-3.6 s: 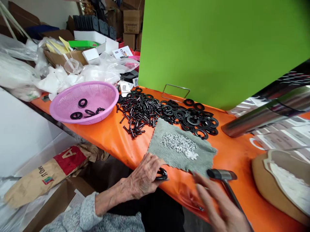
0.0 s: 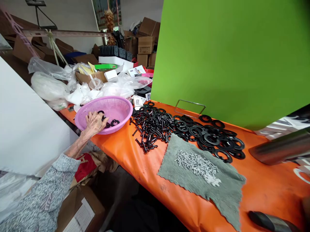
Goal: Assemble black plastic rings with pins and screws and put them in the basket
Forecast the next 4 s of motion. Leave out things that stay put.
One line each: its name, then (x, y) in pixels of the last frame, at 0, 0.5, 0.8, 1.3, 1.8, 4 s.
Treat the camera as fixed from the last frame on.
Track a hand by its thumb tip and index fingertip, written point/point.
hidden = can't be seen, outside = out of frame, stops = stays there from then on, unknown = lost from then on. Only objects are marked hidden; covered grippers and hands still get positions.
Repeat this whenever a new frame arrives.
black plastic ring with pin: (101, 115) (107, 122) stops
black plastic pin: hidden hidden (143, 151) (163, 181) (167, 191) (200, 204)
left hand: (106, 118)/(103, 116) (142, 149)/(148, 151) (145, 154)/(144, 155) (170, 184)/(165, 187) (173, 188)/(176, 196) (180, 174)/(178, 181)

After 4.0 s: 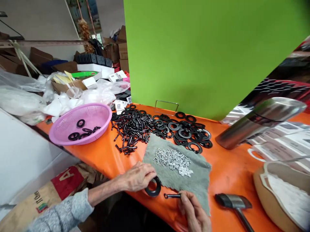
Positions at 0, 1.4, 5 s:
black plastic ring: (153, 186) (150, 190) (154, 197)
black plastic pin: (172, 196) (165, 193) (152, 192)
left hand: (155, 172)/(154, 178) (158, 203)/(159, 184) (156, 193)/(155, 198)
right hand: (182, 191)/(179, 197) (172, 191)/(174, 200) (185, 228)/(184, 206)

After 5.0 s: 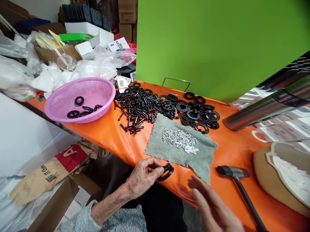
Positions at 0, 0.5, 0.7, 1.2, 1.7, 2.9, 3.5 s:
black plastic ring: (165, 172) (164, 178) (161, 183) (156, 175) (149, 166) (147, 170) (148, 173)
left hand: (167, 169)/(165, 173) (160, 177)/(162, 181) (157, 181)/(158, 186) (155, 167)/(154, 171) (149, 157)/(146, 164) (151, 162)/(147, 167) (148, 164)/(147, 168)
right hand: (192, 196)/(190, 179) (161, 187)/(161, 171) (160, 191)/(156, 175) (184, 167)/(178, 163) (168, 142)/(166, 144) (173, 157)/(172, 157) (157, 172)/(158, 175)

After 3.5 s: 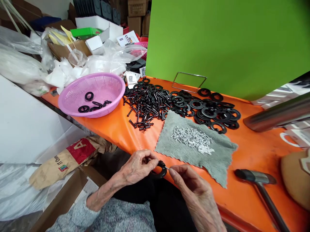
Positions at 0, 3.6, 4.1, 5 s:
black plastic ring: (159, 170) (90, 96) (98, 103) (98, 103)
left hand: (159, 161)/(157, 165) (96, 94)/(94, 93) (130, 128)/(136, 125) (164, 159)/(159, 163)

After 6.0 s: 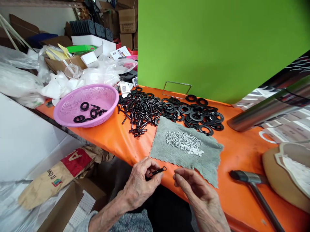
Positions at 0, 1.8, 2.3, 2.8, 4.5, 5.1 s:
black plastic pin: (157, 171) hidden hidden (189, 171) hidden hidden
left hand: (161, 174)/(161, 174) (184, 116)/(184, 117) (173, 175)/(170, 160) (174, 179)/(171, 160) (166, 168)/(167, 170) (168, 168)/(167, 171)

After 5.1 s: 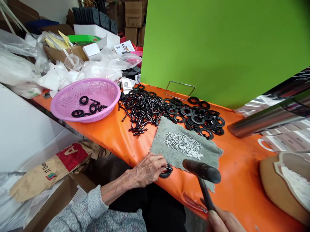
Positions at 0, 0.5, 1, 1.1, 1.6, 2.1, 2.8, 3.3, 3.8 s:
black plastic ring: (165, 171) (164, 171) (165, 171) (163, 169) (159, 168) (163, 166) (157, 179) (153, 175) (149, 172)
left hand: (166, 169)/(164, 172) (162, 168)/(164, 172) (163, 167)/(164, 171) (161, 165)/(162, 169) (158, 164)/(159, 167) (160, 165)/(161, 166) (155, 175)/(156, 178) (152, 167)/(151, 170) (151, 162)/(148, 165)

